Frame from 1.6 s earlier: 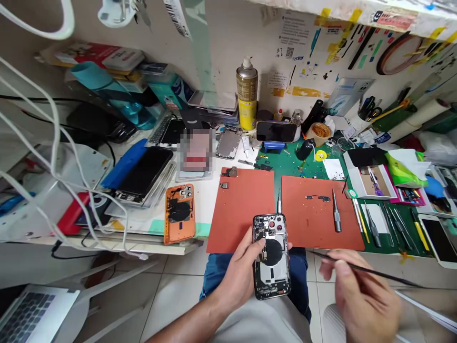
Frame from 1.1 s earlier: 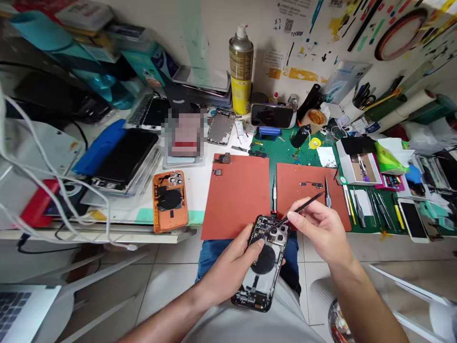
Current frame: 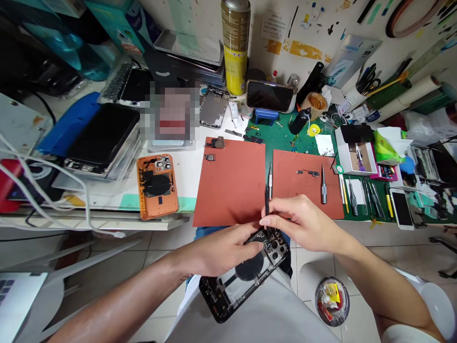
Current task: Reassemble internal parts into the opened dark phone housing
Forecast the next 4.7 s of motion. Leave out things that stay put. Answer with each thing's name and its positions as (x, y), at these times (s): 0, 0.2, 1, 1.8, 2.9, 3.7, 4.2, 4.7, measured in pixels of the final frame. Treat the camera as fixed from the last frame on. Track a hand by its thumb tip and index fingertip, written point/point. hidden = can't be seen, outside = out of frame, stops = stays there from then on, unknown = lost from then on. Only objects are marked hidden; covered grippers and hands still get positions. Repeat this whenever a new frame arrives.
opened dark phone housing: (244, 272) (244, 272) (242, 274) (260, 231) (266, 213) hidden hidden (265, 236)
black spudger tool: (267, 208) (264, 213) (262, 214) (284, 272) (259, 259) (258, 257) (261, 258) (291, 259)
left hand: (268, 245)/(273, 245) (269, 246)/(269, 249) (266, 247)/(265, 248) (258, 213)/(260, 204) (260, 216)/(257, 202) unknown
right hand: (259, 220)/(273, 232) (258, 222)/(273, 235) (254, 227)/(268, 241) (271, 257)/(272, 247) (263, 247)/(253, 231) (258, 247)/(252, 229) (259, 244)/(255, 230) (280, 240)/(269, 237)

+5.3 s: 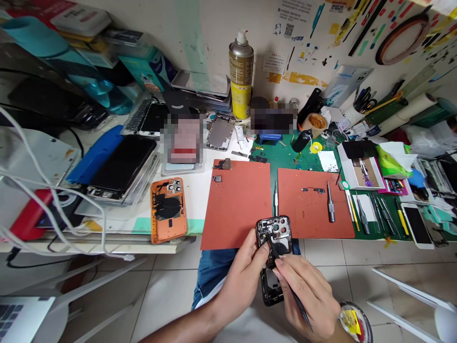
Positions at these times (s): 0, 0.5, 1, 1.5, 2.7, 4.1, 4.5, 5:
opened dark phone housing: (276, 260) (274, 258) (272, 257) (270, 255) (270, 259) (271, 260) (270, 256) (266, 254)
black spudger tool: (293, 291) (279, 283) (281, 281) (274, 278) (289, 284) (302, 248) (300, 255) (290, 238)
right hand: (285, 271)/(274, 266) (282, 280)/(268, 264) (283, 273)/(268, 261) (279, 276)/(264, 258) (284, 272)/(269, 266) (287, 245)/(285, 241) (285, 250)/(280, 247) (282, 237)/(279, 237)

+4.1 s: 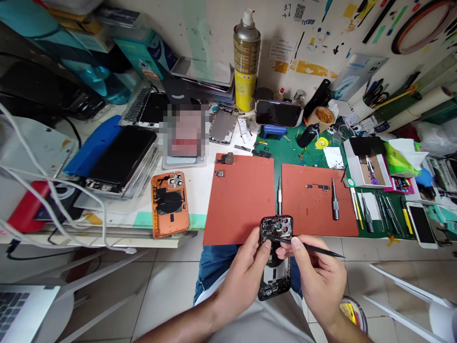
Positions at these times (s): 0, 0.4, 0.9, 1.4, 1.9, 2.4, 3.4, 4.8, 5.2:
opened dark phone housing: (275, 257) (274, 253) (269, 251) (270, 251) (271, 254) (271, 252) (274, 251) (266, 235) (243, 226)
black spudger tool: (308, 247) (306, 254) (295, 236) (292, 232) (298, 267) (292, 278) (286, 267) (286, 251) (267, 246)
left hand: (271, 238)/(277, 230) (270, 242)/(271, 227) (266, 238)/(269, 225) (267, 235)/(271, 223) (267, 236)/(273, 225) (264, 234)/(270, 223) (267, 235)/(274, 222) (249, 217)/(257, 210) (209, 224)/(213, 207)
right hand: (293, 243)/(290, 239) (290, 248)/(285, 245) (287, 235)/(283, 234) (290, 230)/(284, 231) (285, 260)/(279, 253) (281, 265)/(273, 256) (284, 267)/(274, 259) (294, 262)/(288, 254) (254, 246)/(264, 215)

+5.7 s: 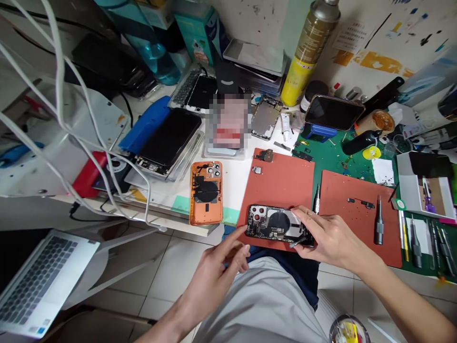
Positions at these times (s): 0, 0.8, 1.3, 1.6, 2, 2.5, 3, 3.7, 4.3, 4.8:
black spudger tool: (298, 242) (280, 237) (274, 236) (274, 235) (272, 235) (272, 234) (272, 233) stops
left hand: (244, 246)/(247, 225) (260, 237)/(257, 203) (259, 236)/(255, 203) stops
right hand: (301, 234)/(292, 209) (293, 243)/(281, 239) (296, 242)/(277, 236) (295, 242)/(277, 236) (294, 237)/(276, 236) (291, 234)/(276, 235) (283, 232)/(275, 236) (285, 231)/(275, 238) (281, 230)/(275, 241) (287, 233)/(272, 233)

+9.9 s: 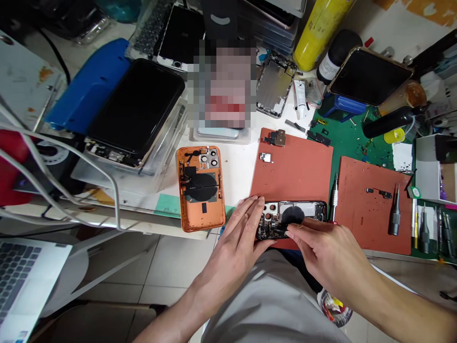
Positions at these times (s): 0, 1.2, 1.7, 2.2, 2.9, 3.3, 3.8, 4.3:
opened dark phone housing: (291, 221) (304, 229) (333, 304) (358, 336) (365, 335) (357, 331) (367, 334) (361, 329)
black spudger tool: (284, 232) (320, 246) (402, 291) (370, 305) (377, 303) (385, 311) (390, 317) (387, 315)
left hand: (272, 239)/(267, 200) (282, 248)/(289, 203) (316, 233)/(311, 198) (347, 258)/(335, 232) (368, 261)/(350, 234) (356, 257)/(346, 235) (369, 263)/(352, 238) (361, 257)/(347, 237)
right hand: (300, 232)/(292, 244) (311, 244)/(321, 198) (400, 285)/(391, 289) (379, 280)/(356, 274) (383, 277)/(371, 285) (393, 280)/(376, 286) (397, 287)/(380, 289) (394, 287)/(376, 282)

